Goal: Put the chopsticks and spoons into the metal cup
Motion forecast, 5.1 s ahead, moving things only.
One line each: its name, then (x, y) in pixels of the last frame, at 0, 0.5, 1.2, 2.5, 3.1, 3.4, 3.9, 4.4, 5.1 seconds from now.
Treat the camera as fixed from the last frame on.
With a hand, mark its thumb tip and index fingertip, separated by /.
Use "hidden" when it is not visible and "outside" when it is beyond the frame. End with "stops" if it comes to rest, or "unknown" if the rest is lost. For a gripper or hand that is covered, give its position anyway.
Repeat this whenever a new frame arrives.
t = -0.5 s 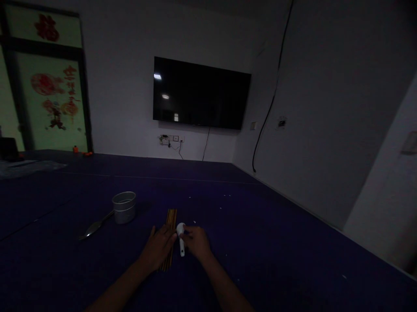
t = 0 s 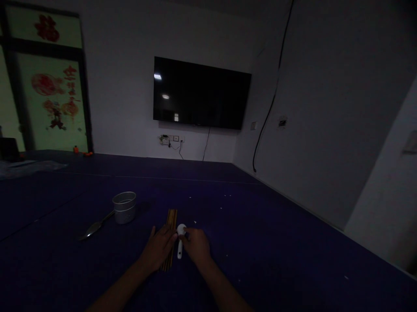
short metal spoon: (98, 224) (98, 224) (98, 224) (103, 220) (98, 212) (96, 207) (173, 230) (165, 233) (190, 229)
left hand: (177, 236)/(180, 232) (177, 236)/(180, 230) (176, 235)/(180, 229) (105, 221)/(98, 231) unknown

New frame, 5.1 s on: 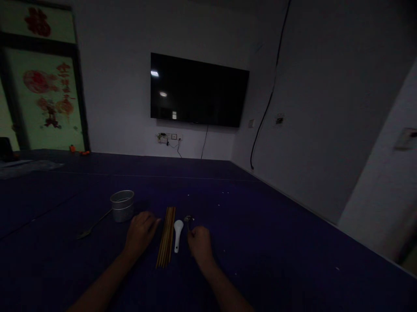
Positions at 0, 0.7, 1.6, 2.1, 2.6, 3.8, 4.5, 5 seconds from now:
long metal spoon: (101, 218) (101, 218) (97, 210) (95, 206) (176, 203) (193, 227) (192, 231) (192, 231)
left hand: (158, 220)/(158, 221) (159, 221)/(154, 229) unknown
right hand: (192, 232)/(188, 241) (192, 234)/(187, 237) (189, 233)/(186, 231) (189, 232)/(186, 230) (191, 225)/(183, 211) (193, 226)/(189, 230) (192, 232)/(187, 237) (192, 233)/(188, 238)

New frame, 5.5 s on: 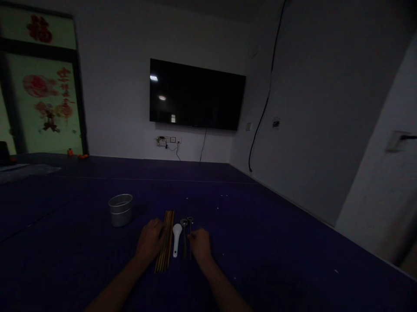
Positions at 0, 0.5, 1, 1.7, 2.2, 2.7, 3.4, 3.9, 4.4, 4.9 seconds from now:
long metal spoon: (190, 235) (191, 234) (190, 223) stops
metal cup: (121, 210) (121, 210) (121, 209) (164, 212) (209, 211) (212, 214) stops
left hand: (166, 228)/(167, 231) (165, 228)/(166, 231) (140, 214)/(136, 200) (163, 227)/(166, 224) (170, 227)/(170, 227) (164, 226)/(160, 237) (163, 230)/(159, 240) (164, 233)/(160, 241) stops
right hand: (191, 237)/(187, 242) (191, 236)/(188, 242) (188, 227)/(183, 226) (182, 230)/(191, 208) (200, 219)/(216, 206) (203, 221)/(220, 211) (196, 222)/(194, 215) (185, 232)/(184, 240) (185, 229)/(185, 240) (185, 228)/(185, 240)

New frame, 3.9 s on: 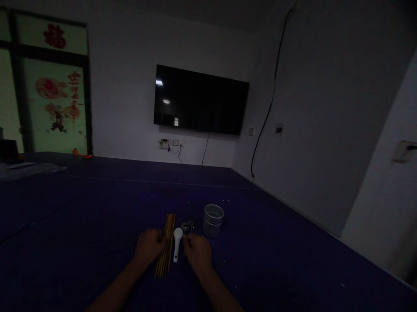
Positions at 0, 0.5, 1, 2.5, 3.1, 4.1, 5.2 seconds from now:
pair of wooden chopsticks: (162, 244) (162, 244) (162, 244) (156, 243) (157, 242) (161, 232) (194, 225)
left hand: (164, 237)/(160, 245) (166, 238)/(161, 246) (165, 238)/(160, 246) (160, 241)/(156, 245) (159, 241)/(156, 245) (161, 230)/(160, 235) (182, 247)/(183, 244)
right hand: (186, 237)/(185, 246) (186, 234)/(185, 245) (186, 233)/(185, 245) (186, 234)/(185, 244) (186, 233)/(185, 244) (186, 232)/(184, 243) (190, 228)/(183, 236)

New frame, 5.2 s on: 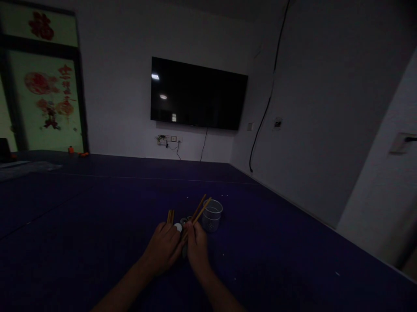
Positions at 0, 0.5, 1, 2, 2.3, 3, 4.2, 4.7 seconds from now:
pair of wooden chopsticks: (194, 220) (246, 211) (228, 204) (228, 205) (228, 203) (226, 200) stops
left hand: (182, 241)/(183, 239) (170, 225)/(168, 234) (169, 224)/(168, 237) (169, 223)/(166, 239) (168, 224)/(166, 238) (169, 225)/(166, 240) (168, 226)/(165, 239) (168, 232)/(162, 243)
right hand: (189, 222)/(182, 231) (238, 209)/(231, 206) (224, 205)/(217, 208) (224, 212)/(222, 209) unknown

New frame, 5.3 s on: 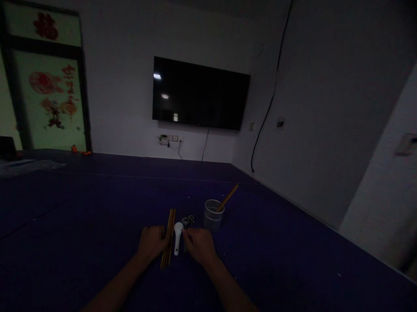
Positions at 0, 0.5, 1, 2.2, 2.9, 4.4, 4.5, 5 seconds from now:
pair of wooden chopsticks: (167, 238) (166, 238) (161, 237) (162, 234) (183, 218) (195, 213) (192, 208) (196, 215)
left hand: (170, 232)/(164, 242) (168, 235)/(165, 242) (166, 233)/(161, 240) (164, 235)/(161, 240) (177, 232)/(175, 237) (177, 231)/(175, 235) (175, 229)/(173, 234) (179, 234)/(178, 238)
right hand: (183, 231)/(185, 240) (184, 230)/(186, 241) (184, 232)/(186, 240) (184, 232)/(187, 240) (184, 225)/(181, 235) (193, 220)/(187, 221) (193, 222)/(190, 214) (190, 228)/(186, 212)

